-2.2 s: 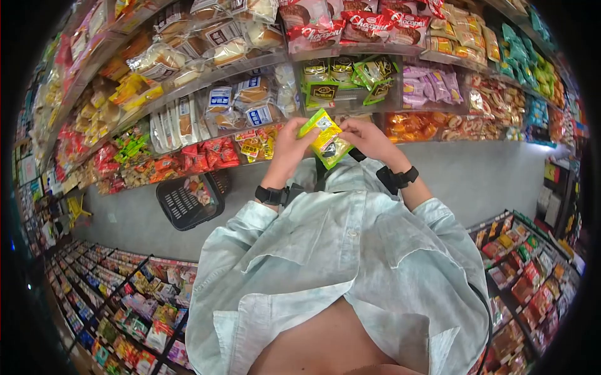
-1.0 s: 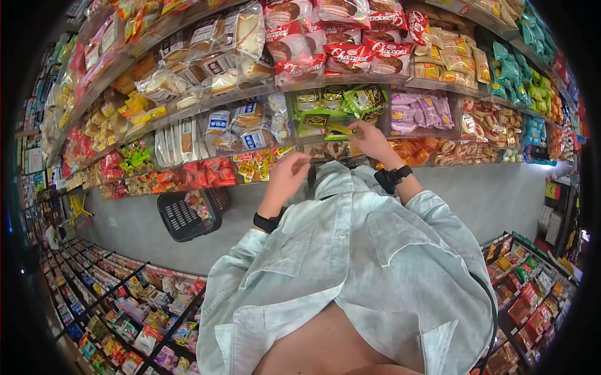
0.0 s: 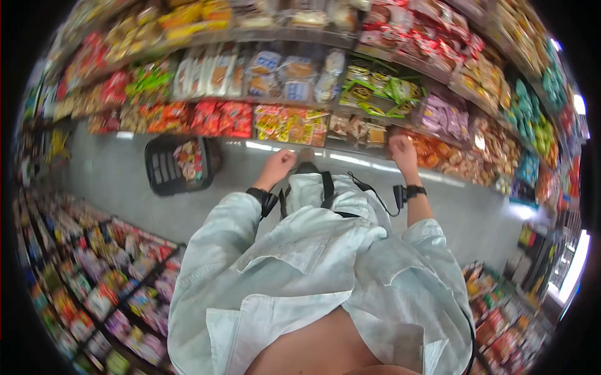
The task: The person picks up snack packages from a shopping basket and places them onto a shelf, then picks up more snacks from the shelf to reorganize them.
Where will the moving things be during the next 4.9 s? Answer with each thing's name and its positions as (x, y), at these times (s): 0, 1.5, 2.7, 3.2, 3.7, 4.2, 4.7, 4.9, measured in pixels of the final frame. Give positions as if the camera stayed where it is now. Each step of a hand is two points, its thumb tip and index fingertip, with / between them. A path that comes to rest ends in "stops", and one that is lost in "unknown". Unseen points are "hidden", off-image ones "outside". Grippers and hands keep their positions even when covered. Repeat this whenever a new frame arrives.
lilac snack packet: hidden hidden (191, 165) (191, 165) (190, 165) (172, 170) (173, 167) (174, 166)
lilac snack packet: hidden hidden hidden hidden (188, 171) (169, 172) stops
left hand: (289, 163)/(290, 162) (224, 280)/(227, 282) (168, 179)/(169, 177) (173, 178)/(173, 176) (173, 176)/(173, 174) (171, 175)/(165, 170) (169, 171)/(170, 168) (169, 172)/(170, 167)
right hand: (391, 143)/(390, 141) (261, 208)/(263, 205) (192, 172)/(195, 170) (200, 177)/(194, 174) (188, 174)/(187, 167) (169, 176)/(172, 173) (166, 163)/(173, 163) (188, 156)/(193, 145)

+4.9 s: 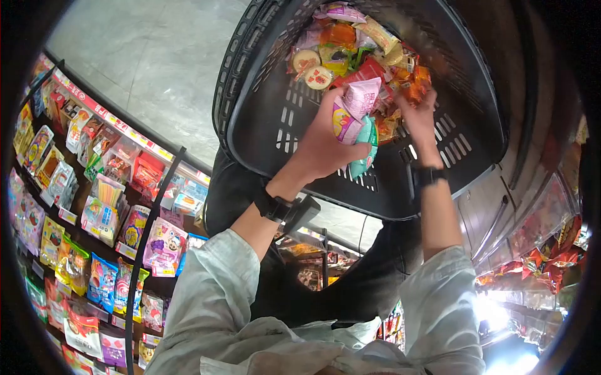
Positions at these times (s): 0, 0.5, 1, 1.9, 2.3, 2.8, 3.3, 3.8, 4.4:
teal snack packet: (363, 147) (363, 149) (319, 190) (328, 373) (346, 363) (382, 348) (402, 344) (418, 333) (445, 320)
lilac snack packet: (362, 97) (357, 97) (326, 180) outside outside (400, 368) (411, 357) (434, 347) (464, 334)
lilac snack packet: (346, 125) (341, 126) (292, 230) outside outside outside (419, 369) (435, 355) (462, 345)
orange snack packet: (418, 82) (417, 80) (450, 230) outside outside (398, 365) (411, 352) (437, 345) (470, 328)
orange snack packet: (409, 93) (410, 87) (425, 225) outside (368, 369) (392, 357) (408, 350) (431, 342) (462, 332)
left hand: (369, 147)/(348, 93) (362, 150)/(343, 96) (316, 261)/(307, 181) outside outside outside/(402, 369) (408, 372)/(411, 357) (428, 361)/(434, 348) (454, 351)/(463, 337)
right hand: (396, 94)/(421, 80) (407, 87)/(428, 71) (433, 276)/(471, 251) outside outside (394, 373)/(401, 366) (406, 358)/(413, 351) (432, 349)/(439, 343) (466, 331)/(473, 325)

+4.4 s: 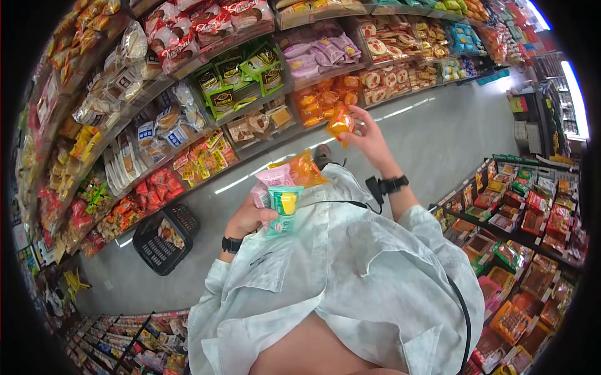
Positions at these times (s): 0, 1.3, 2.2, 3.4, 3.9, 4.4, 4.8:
teal snack packet: (283, 211) (320, 147) (307, 155) (359, 91) (369, 74) (366, 68) (366, 69)
lilac snack packet: (275, 178) (300, 118) (289, 125) (348, 69) (330, 64) (337, 64) (337, 64)
lilac snack packet: (261, 195) (294, 144) (285, 155) (341, 88) (322, 77) (328, 69) (311, 62)
orange snack packet: (341, 123) (330, 89) (330, 89) hidden hidden hidden hidden
orange snack packet: (304, 170) (320, 97) (346, 108) (372, 63) hidden hidden hidden
left hand: (276, 215)/(280, 180) (320, 138)/(303, 121) (301, 146)/(292, 129) (356, 75)/(341, 66) (336, 69)/(320, 61) (339, 71)/(324, 55) (331, 62)/(309, 55)
right hand: (343, 136)/(350, 110) (340, 84)/(337, 85) (347, 110)/(349, 104) (367, 80)/(357, 73) (374, 65)/(368, 57) (370, 60)/(365, 54) (370, 62)/(364, 54)

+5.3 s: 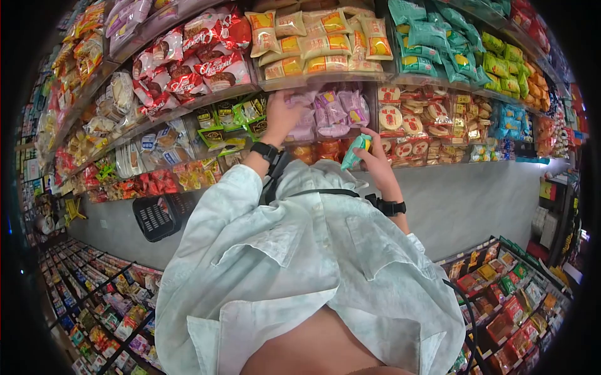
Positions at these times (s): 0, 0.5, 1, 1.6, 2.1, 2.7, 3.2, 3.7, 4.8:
teal snack packet: (356, 152) (315, 176) (269, 199) (295, 218) (376, 149) (478, 56) (462, 64) hidden hidden
left hand: (299, 105)/(290, 94) (305, 184)/(302, 170) (259, 209)/(253, 207) (284, 225)/(276, 221) (366, 167)/(360, 151) (425, 134)/(421, 114) (386, 175)/(379, 164) (292, 278)/(286, 269) (227, 331)/(228, 329)
right hand: (356, 150)/(363, 131) (315, 186)/(313, 166) (275, 213)/(270, 187) (299, 230)/(308, 206) (393, 161)/(404, 136) (489, 74)/(496, 63) (432, 156)/(431, 147) (326, 258)/(318, 242) (193, 263)/(197, 262)

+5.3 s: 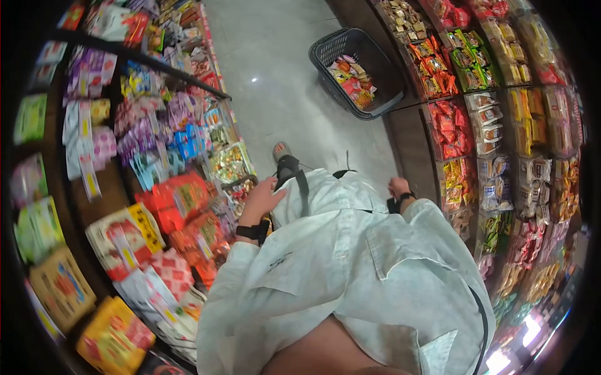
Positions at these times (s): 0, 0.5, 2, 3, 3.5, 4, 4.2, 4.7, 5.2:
red pastry packet: (354, 89) (354, 89) (335, 67) (335, 64) (336, 64) (336, 64) (336, 63) (338, 50) (313, 1)
bunch of lilac, beige and orange snack packets: hidden hidden hidden hidden (343, 61) (342, 63) (341, 63) (375, 58) (336, 4)
left hand: (285, 190)/(276, 182) (260, 108)/(254, 115) (343, 58)/(345, 46) (340, 54)/(341, 49) (341, 54)/(341, 49) (341, 53)/(341, 49) (341, 53)/(341, 48) (344, 37)/(353, 38) outside
right hand: (387, 181)/(389, 182) (362, 160)/(361, 160) (343, 64)/(344, 65) (351, 72)/(358, 64) (341, 65)/(345, 59) (334, 67)/(337, 61) (339, 63)/(345, 61) (368, 54)/(379, 60) outside/(348, 12)

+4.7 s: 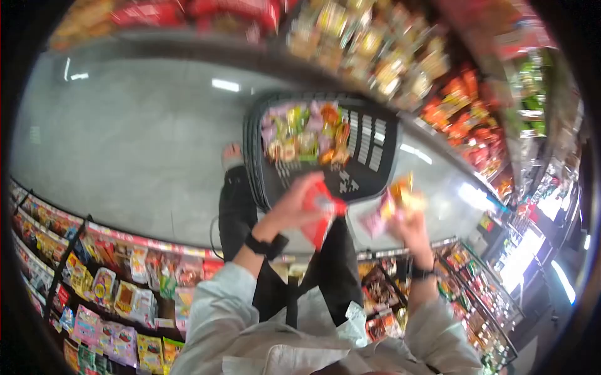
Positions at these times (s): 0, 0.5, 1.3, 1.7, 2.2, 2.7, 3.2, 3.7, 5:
red pastry packet: (320, 210) (318, 366) outside outside hidden hidden hidden hidden hidden
bunch of lilac, beige and orange snack packets: (394, 205) (393, 373) outside outside outside hidden hidden hidden outside
left hand: (321, 213)/(320, 177) (329, 366)/(333, 340) outside outside unknown
right hand: (387, 219)/(396, 195) outside/(407, 359) outside outside outside unknown

